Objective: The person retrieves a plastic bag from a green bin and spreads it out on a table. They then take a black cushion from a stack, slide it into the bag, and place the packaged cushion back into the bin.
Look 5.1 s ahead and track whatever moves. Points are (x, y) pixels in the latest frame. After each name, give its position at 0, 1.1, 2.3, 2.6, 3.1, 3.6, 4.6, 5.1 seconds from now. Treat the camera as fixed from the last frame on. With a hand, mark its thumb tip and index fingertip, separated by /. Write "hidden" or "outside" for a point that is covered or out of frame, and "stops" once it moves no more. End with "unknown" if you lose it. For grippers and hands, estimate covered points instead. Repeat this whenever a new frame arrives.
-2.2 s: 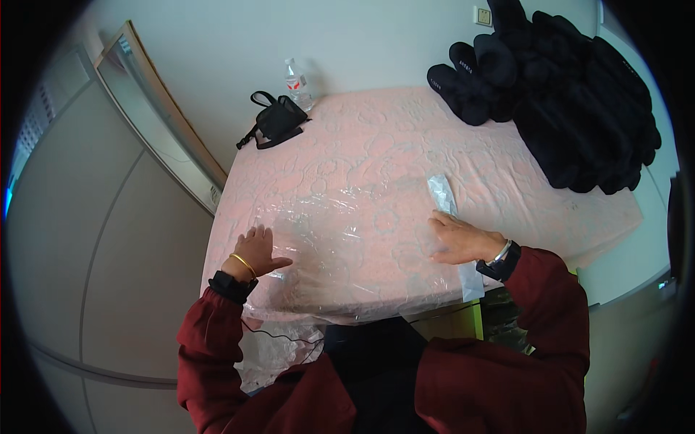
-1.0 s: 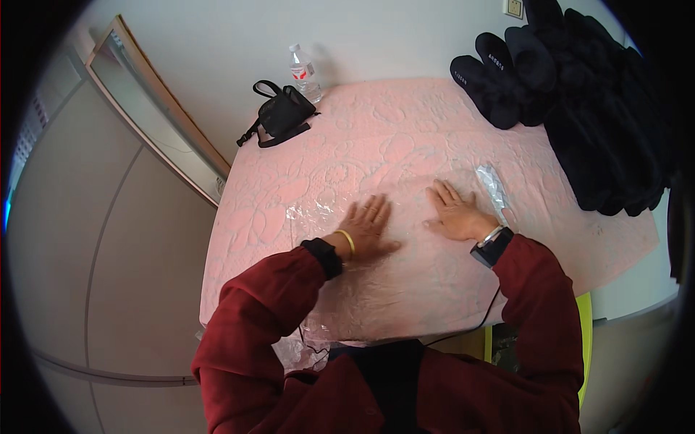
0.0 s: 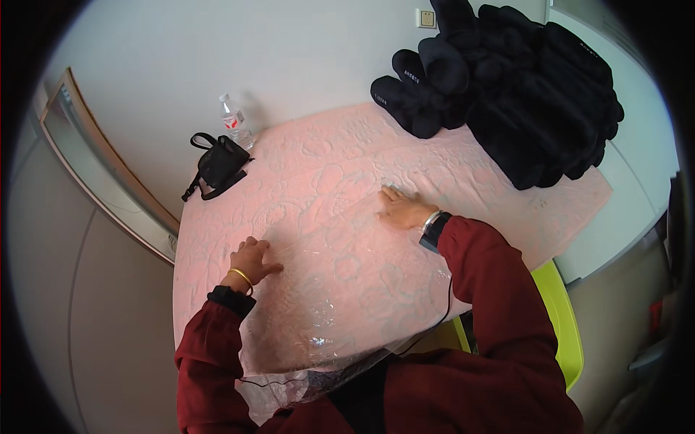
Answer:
clear plastic bag with white handle: (339, 277) (293, 267) (340, 275) (346, 272) (361, 264) (331, 263) (339, 269) (336, 272)
left hand: (283, 268)/(269, 245) (246, 304)/(246, 311) (331, 359)/(295, 319) (336, 364)/(308, 333) (320, 357)/(306, 330) (321, 356)/(306, 326) (311, 373)/(268, 336) (371, 385)/(352, 351)
right hand: (375, 220)/(379, 198) (387, 319)/(377, 298) (402, 342)/(394, 295) (401, 319)/(401, 285) (388, 337)/(382, 312) (393, 318)/(386, 295) (439, 317)/(443, 281) (388, 368)/(378, 340)

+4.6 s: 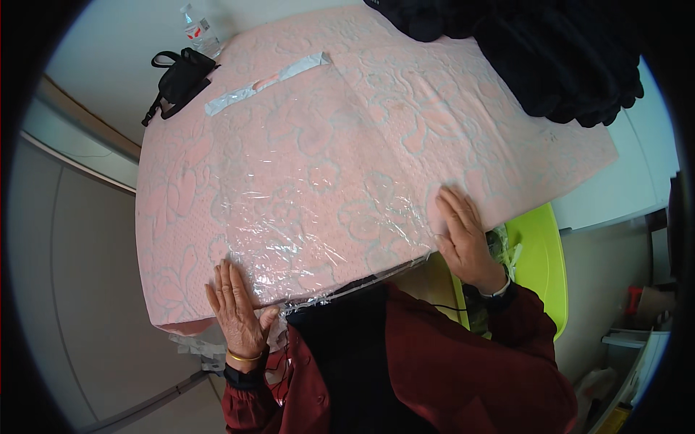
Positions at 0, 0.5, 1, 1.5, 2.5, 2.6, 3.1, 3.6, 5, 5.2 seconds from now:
clear plastic bag with white handle: (313, 179) (308, 182) (306, 177) (309, 177) (316, 172) (313, 173) (303, 171) (293, 168) (297, 182) (293, 181)
left hand: (284, 308)/(233, 267) (352, 322)/(329, 280) (358, 323)/(324, 275) (352, 304)/(312, 254) unknown
right hand: (433, 242)/(440, 200) (373, 302)/(361, 269) (367, 308)/(350, 280) (341, 311)/(327, 273) (364, 270)/(364, 218) (365, 271)/(364, 220) (342, 270)/(334, 220) (371, 243)/(371, 188) (372, 281)/(361, 233) (370, 275)/(352, 239)

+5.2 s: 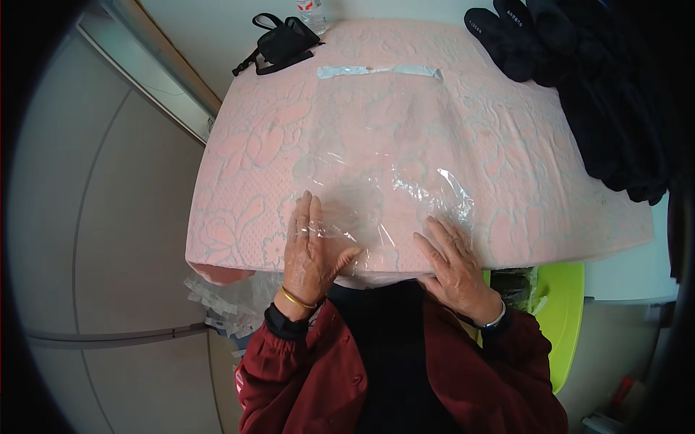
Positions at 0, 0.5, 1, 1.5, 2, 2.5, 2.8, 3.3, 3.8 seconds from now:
clear plastic bag with white handle: (386, 168) (391, 164) (395, 161) (401, 169) (398, 168) (399, 170) (411, 175) (414, 176) (423, 177)
left hand: (365, 255)/(322, 201) (360, 270)/(366, 247) (306, 265)/(312, 256) (318, 280)/(314, 271) (376, 292)/(359, 250) (349, 282)/(352, 262) (362, 287)/(373, 278) (286, 242)/(288, 227) (330, 284)/(317, 260)
right hand: (424, 276)/(422, 237) (444, 256)/(431, 235) (456, 260)/(439, 239) (479, 275)/(471, 265) (466, 272)/(461, 240) (462, 269)/(465, 245) (451, 277)/(453, 262) (419, 298)/(416, 282) (431, 266)/(429, 248)

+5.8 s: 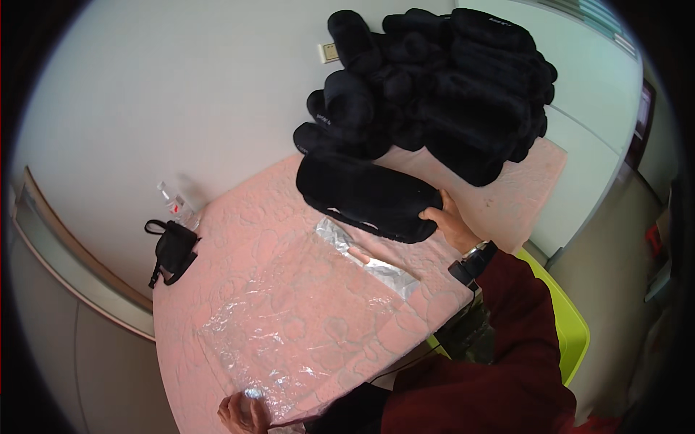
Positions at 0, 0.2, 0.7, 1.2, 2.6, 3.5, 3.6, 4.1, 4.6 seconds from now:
clear plastic bag with white handle: (309, 320) (298, 297) stops
black cushion with white lettering: (369, 197) (316, 263) (298, 368) (300, 367) hidden (295, 366) (293, 368) (296, 363) (299, 370)
left hand: (257, 401)/(235, 393) (257, 405)/(233, 393) (282, 410)/(237, 377) (283, 408)/(238, 378) unknown
right hand: (424, 213)/(425, 184) (393, 261)/(377, 226) (361, 344)/(343, 307) (343, 339)/(333, 330) (432, 362)/(432, 361) (325, 375)/(294, 337) (322, 386)/(288, 342) (364, 369)/(329, 316) (376, 368)/(347, 333)

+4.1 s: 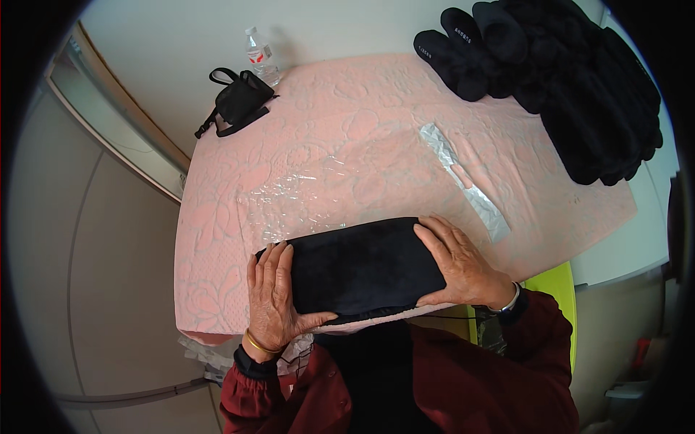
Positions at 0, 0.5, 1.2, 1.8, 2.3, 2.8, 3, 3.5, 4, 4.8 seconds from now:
black cushion with white lettering: (356, 269) (357, 279) (357, 277) (349, 254) (351, 253) (352, 275) (347, 278) (343, 274) (354, 272) (361, 264)
left hand: (337, 316)/(289, 246) (311, 333)/(272, 275) (286, 284)/(250, 248) (319, 310)/(292, 239) (303, 299)/(279, 242) (296, 335)/(274, 275) (330, 332)/(311, 260) (330, 336)/(312, 257) (310, 333)/(286, 257) (294, 317)/(274, 276)
right hand: (421, 301)/(418, 227) (433, 304)/(433, 254) (437, 227)/(440, 203) (400, 284)/(393, 213) (419, 261)/(417, 211) (424, 284)/(421, 221) (378, 311)/(361, 230) (406, 300)/(382, 224) (414, 290)/(401, 221) (440, 260)/(437, 200)

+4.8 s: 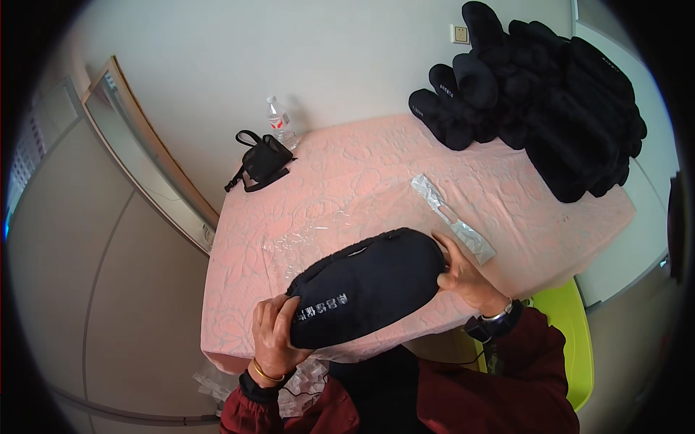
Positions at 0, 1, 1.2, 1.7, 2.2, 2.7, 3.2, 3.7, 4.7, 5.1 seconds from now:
black cushion with white lettering: (366, 288) (332, 218) (344, 220) (342, 234) (344, 246) (345, 226) (358, 221) (353, 217) (349, 227) (354, 234)
left hand: (311, 336)/(296, 296) (277, 242)/(269, 222) (297, 253)/(269, 219) (269, 246)/(285, 230) (271, 248)/(288, 233) (284, 254)/(279, 222) (297, 241)/(296, 217) (300, 252)/(278, 210) (291, 249)/(278, 214) (295, 251)/(291, 219)
right hand: (430, 281)/(428, 236) (409, 213)/(392, 191) (420, 204)/(407, 187) (410, 221)/(395, 205) (414, 230)/(395, 222) (421, 206)/(406, 201) (442, 198)/(430, 191) (439, 199)/(425, 193) (430, 207)/(419, 196) (438, 208)/(421, 204)

